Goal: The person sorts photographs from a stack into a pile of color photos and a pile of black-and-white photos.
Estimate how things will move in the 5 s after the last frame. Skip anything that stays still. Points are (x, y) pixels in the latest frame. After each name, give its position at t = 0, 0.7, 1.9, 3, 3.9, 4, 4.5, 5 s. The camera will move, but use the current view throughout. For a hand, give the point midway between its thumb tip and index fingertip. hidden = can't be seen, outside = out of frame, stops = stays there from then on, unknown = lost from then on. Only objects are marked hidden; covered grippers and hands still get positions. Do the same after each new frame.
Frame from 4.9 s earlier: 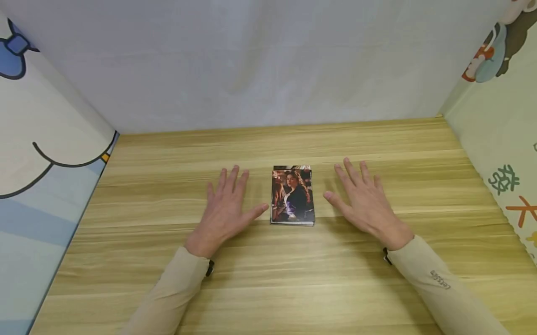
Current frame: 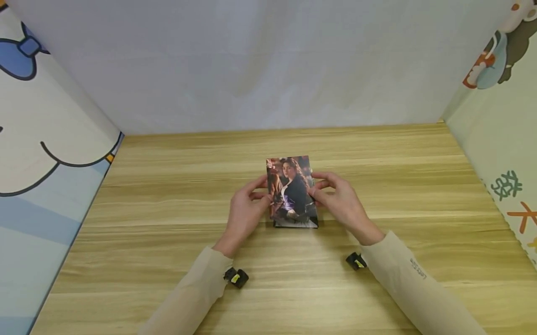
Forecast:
color photo of a woman in a dark jacket: (290, 187) (280, 183) (245, 185) (232, 192) (231, 197) (231, 198) (233, 201) (233, 202)
left hand: (266, 185) (254, 182) (222, 186) (211, 191) (212, 196) stops
right hand: (305, 182) (297, 181) (264, 184) (251, 188) (248, 191) stops

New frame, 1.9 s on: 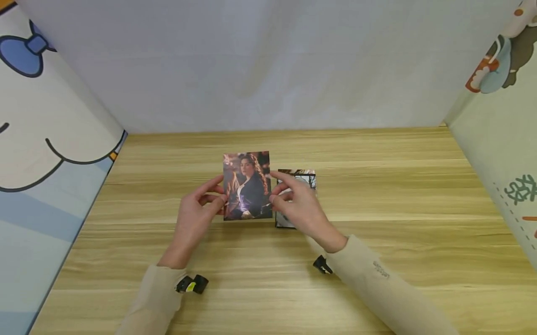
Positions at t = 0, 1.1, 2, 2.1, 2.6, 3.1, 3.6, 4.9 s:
color photo of a woman in a dark jacket: (248, 185) (235, 191) (233, 196) (233, 197) (235, 201) stops
left hand: (224, 185) (213, 190) (214, 195) (214, 196) (216, 199) (215, 198) (216, 193) (268, 189)
right hand: (267, 184) (253, 188) (250, 191) (250, 191) (250, 195) (251, 194) (251, 191) (292, 183)

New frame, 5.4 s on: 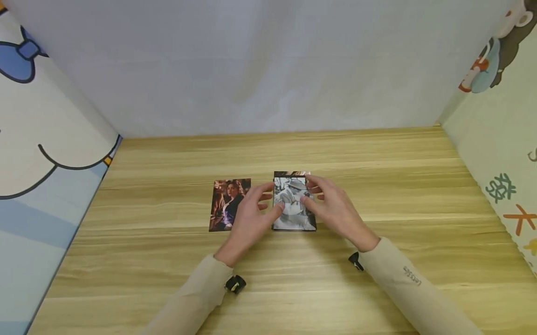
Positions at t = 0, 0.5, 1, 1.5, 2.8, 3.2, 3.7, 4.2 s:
black-and-white photo of a person in a hat: (294, 203) (294, 203) (293, 202) (294, 202) (295, 198) (297, 197) (301, 193) (307, 191)
right hand: (298, 186) (307, 190) (306, 195) (305, 196) (311, 194) (313, 194) (318, 192) (323, 191)

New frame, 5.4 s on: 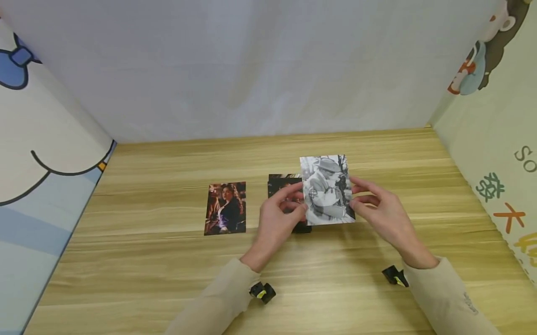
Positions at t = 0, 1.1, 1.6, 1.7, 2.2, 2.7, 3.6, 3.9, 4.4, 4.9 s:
black-and-white photo of a person in a hat: (326, 190) (347, 190) (349, 191) (348, 191) (349, 195) (346, 197) (343, 200) stops
left hand: (300, 194) (319, 193) (321, 193) (321, 194) (322, 196) (320, 198) (320, 204) (323, 214) (321, 213) (326, 210)
right hand: (342, 189) (360, 189) (361, 190) (361, 191) (360, 192) (356, 194) (352, 197) (352, 198) (352, 198) (355, 195)

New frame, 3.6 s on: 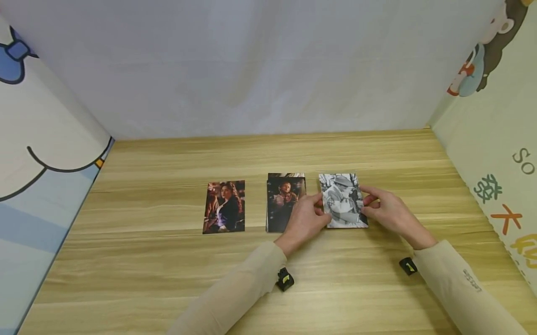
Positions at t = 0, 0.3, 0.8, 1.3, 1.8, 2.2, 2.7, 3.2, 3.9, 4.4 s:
left hand: (319, 203) (322, 213) (320, 213) (326, 210) (320, 200) (299, 197) (275, 196) (268, 197) stops
right hand: (351, 197) (351, 198) (351, 198) (354, 195) (358, 187) (358, 183) (340, 188) (321, 194) (308, 195) (304, 197)

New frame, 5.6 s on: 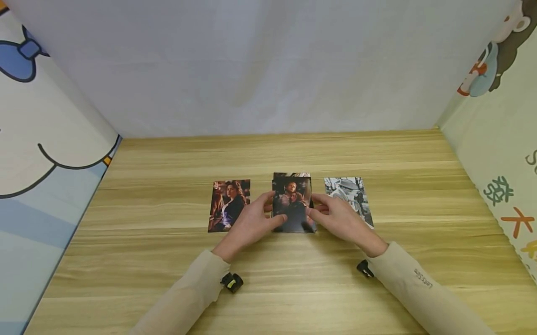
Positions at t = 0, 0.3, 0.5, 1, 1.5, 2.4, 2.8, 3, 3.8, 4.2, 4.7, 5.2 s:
dark color photo of a bearded man: (294, 204) (293, 204) (293, 204) (294, 201) (295, 200) (296, 193) (295, 192) (294, 191) (285, 190) (278, 190) (270, 189) (261, 187)
left hand: (276, 201) (276, 201) (276, 201) (276, 199) (274, 198) (271, 194) (272, 194) (270, 193) (260, 192) (253, 191) (245, 191) (236, 190)
right hand: (303, 200) (304, 201) (304, 201) (306, 199) (308, 198) (314, 193) (313, 192) (312, 192) (303, 191) (298, 191) (290, 190) (281, 189)

